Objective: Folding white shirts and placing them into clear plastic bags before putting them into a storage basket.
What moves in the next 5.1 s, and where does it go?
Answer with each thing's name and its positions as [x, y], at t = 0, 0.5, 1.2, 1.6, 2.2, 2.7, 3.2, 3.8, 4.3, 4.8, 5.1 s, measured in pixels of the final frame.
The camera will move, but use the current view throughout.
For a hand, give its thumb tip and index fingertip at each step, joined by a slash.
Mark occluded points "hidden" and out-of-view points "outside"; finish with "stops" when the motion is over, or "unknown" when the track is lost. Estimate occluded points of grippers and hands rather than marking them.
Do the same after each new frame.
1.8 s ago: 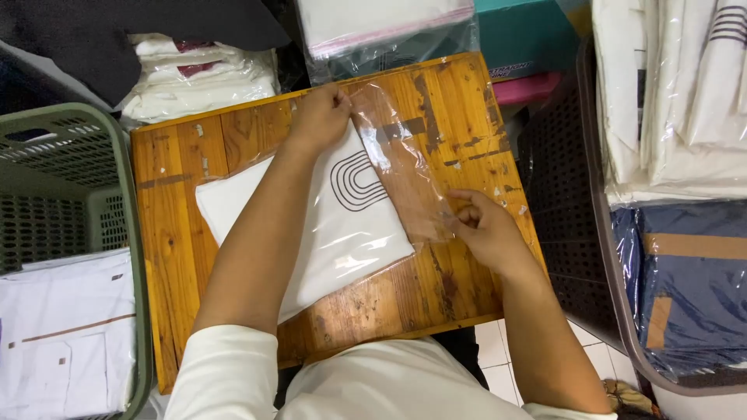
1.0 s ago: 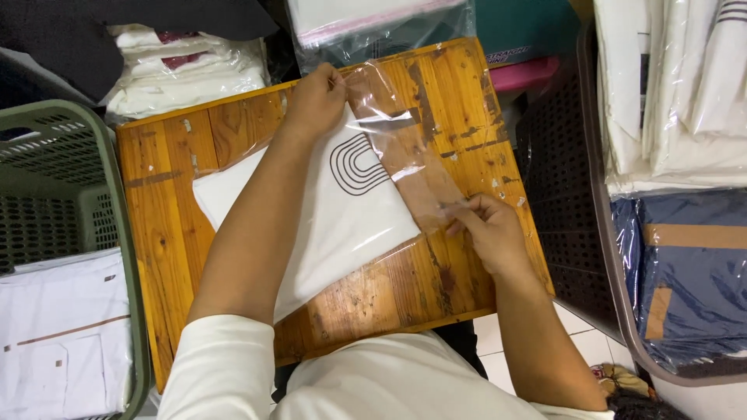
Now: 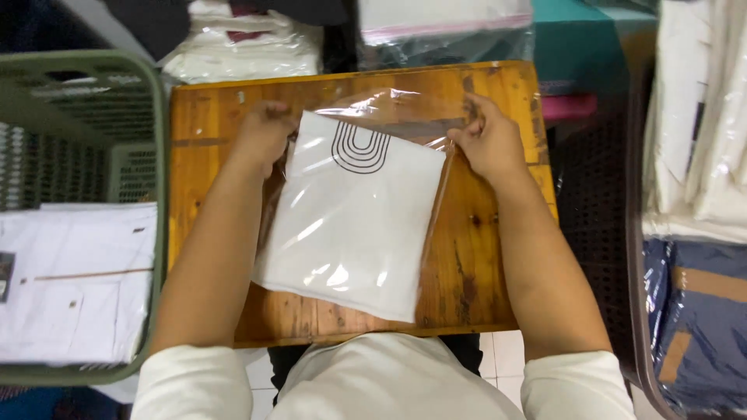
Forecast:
bagged white shirt with dark stripes: [354, 213] [346, 225] [341, 222] [342, 221] [340, 218] [337, 216] [336, 220] [329, 226] [329, 228] stops
left hand: [295, 121]/[285, 111] [269, 138]/[248, 124] [261, 140]/[258, 134] [260, 137]/[257, 134] [253, 128]/[258, 120] [244, 143]/[251, 134] [253, 154]/[254, 148] [248, 169]/[249, 158] [245, 180]/[244, 167] [245, 185]/[244, 169] [244, 189]/[247, 168]
right hand: [452, 134]/[466, 99] [404, 124]/[420, 116] [405, 134]/[409, 116] [408, 116]/[404, 110] [417, 108]/[410, 105] [421, 123]/[415, 121] [414, 142]/[410, 135] [399, 158]/[396, 153] [407, 161]/[403, 157] [423, 171]/[410, 164] [405, 166]/[407, 157]

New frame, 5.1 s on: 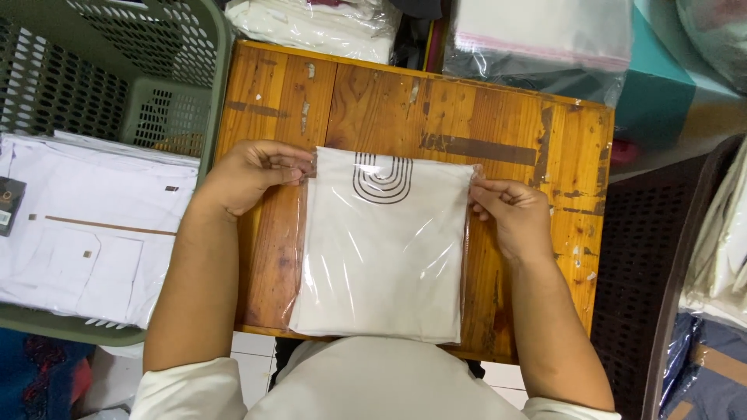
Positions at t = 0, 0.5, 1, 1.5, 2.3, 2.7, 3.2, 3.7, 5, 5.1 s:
left hand: [303, 177]/[311, 155] [304, 180]/[310, 162] [305, 182]/[313, 162] [300, 181]/[310, 153] [361, 187]/[359, 147] [382, 194]/[369, 145] [380, 199]/[374, 158] [380, 196]/[372, 156] [354, 175]/[345, 155] [342, 175]/[333, 151]
right hand: [473, 190]/[477, 182] [472, 198]/[475, 190] [466, 201]/[464, 193] [483, 199]/[474, 183] [401, 209]/[410, 166] [393, 209]/[409, 154] [384, 227]/[387, 186] [405, 200]/[411, 161] [398, 201]/[423, 166] [418, 195]/[445, 167]

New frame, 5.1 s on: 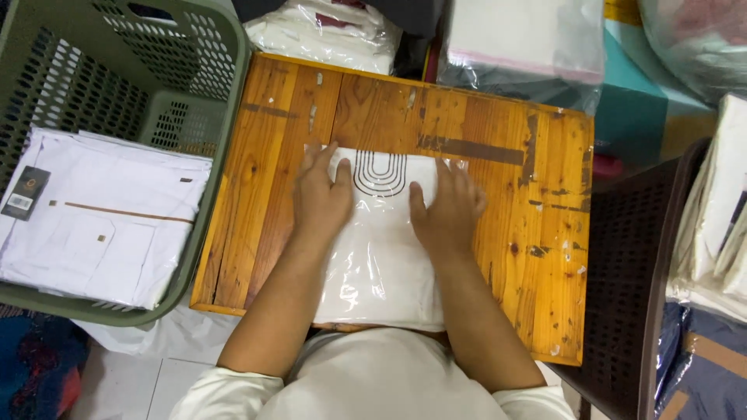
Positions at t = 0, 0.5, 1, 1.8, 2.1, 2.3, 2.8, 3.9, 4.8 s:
bagged white shirt with dark stripes: [381, 239] [381, 237] [381, 237] [383, 237] [382, 237] [383, 236] [379, 239] [353, 183] [360, 212]
left hand: [345, 164]/[337, 144] [359, 177]/[318, 150] [361, 173]/[305, 151] [386, 191]/[370, 152] [387, 189]/[369, 154] [388, 190]/[369, 155] [351, 169]/[353, 142] [251, 229]/[261, 202] [289, 194]/[278, 185]
right hand: [415, 185]/[439, 160] [395, 185]/[441, 162] [394, 186]/[453, 167] [391, 190]/[402, 162] [397, 191]/[400, 166] [395, 191]/[402, 164] [399, 181]/[405, 161] [423, 156]/[403, 146] [435, 218]/[449, 210]

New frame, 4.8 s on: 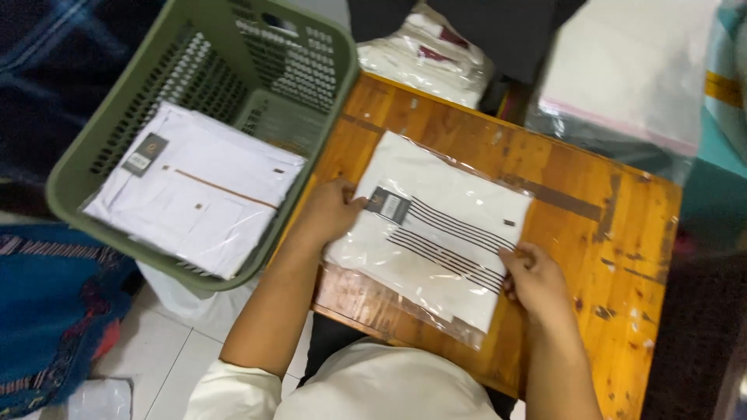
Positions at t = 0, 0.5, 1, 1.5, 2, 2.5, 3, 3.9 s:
bagged white shirt with dark stripes: [430, 233] [375, 204] [244, 64] [267, 89] [273, 115] [309, 129] [290, 135] [284, 113]
left hand: [367, 202]/[356, 192] [310, 183]/[312, 176] [172, 58]/[170, 42] [216, 77]/[209, 75] [222, 93]/[218, 89] [297, 90]/[300, 88] [315, 117]/[317, 125] [308, 114]/[298, 101]
right hand: [504, 254]/[516, 249] [448, 230]/[458, 219] [309, 98]/[326, 78] [314, 109]/[318, 104] [320, 123]/[320, 130] [364, 106]/[362, 95] [358, 109]/[361, 98] [361, 114]/[364, 102]

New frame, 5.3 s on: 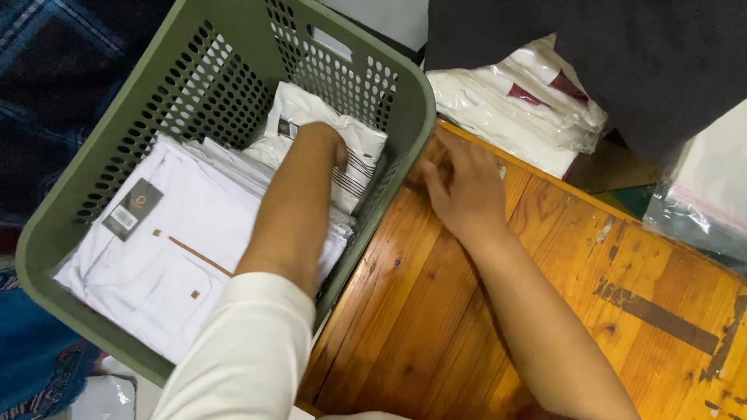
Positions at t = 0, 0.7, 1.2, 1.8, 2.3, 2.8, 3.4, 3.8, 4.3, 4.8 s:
bagged white shirt with dark stripes: hidden hidden hidden hidden hidden outside outside outside outside [574, 406]
left hand: [335, 160]/[329, 154] [315, 203]/[308, 193] [321, 198]/[308, 187] [74, 208]/[48, 194] [94, 220]/[40, 200] [404, 344]/[400, 296] outside/[520, 377] [481, 411]/[497, 348] [523, 329]/[559, 312] [461, 390]/[436, 323]
right hand: [430, 169]/[438, 140] [373, 141]/[372, 108] [373, 140]/[375, 97] [302, 360]/[305, 326] [305, 359]/[301, 322] outside/[649, 410] outside outside outside outside/[616, 413]

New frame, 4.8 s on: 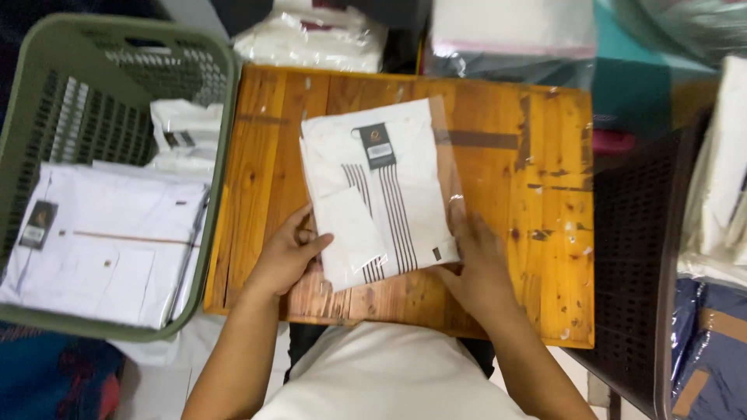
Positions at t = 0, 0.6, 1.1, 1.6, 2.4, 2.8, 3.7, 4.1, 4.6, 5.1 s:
bagged white shirt with dark stripes: [379, 192] [381, 198] [372, 206] [373, 206] [405, 187] [396, 185] [379, 199] stops
left hand: [331, 237]/[310, 207] [329, 301]/[313, 248] [320, 316]/[314, 262] [320, 214]/[310, 205] [307, 190]/[303, 167] [304, 196]/[299, 175] [303, 187]/[299, 176] [279, 208]/[289, 174] [360, 223]/[342, 179] [398, 232]/[389, 171]
right hand: [427, 270]/[454, 208] [467, 249]/[475, 223] [466, 251]/[470, 231] [379, 320]/[374, 260] [501, 209]/[481, 193] [471, 227]/[481, 200] [470, 218]/[456, 220] [476, 239]/[448, 238] [400, 258]/[412, 208] [377, 253]/[401, 185]

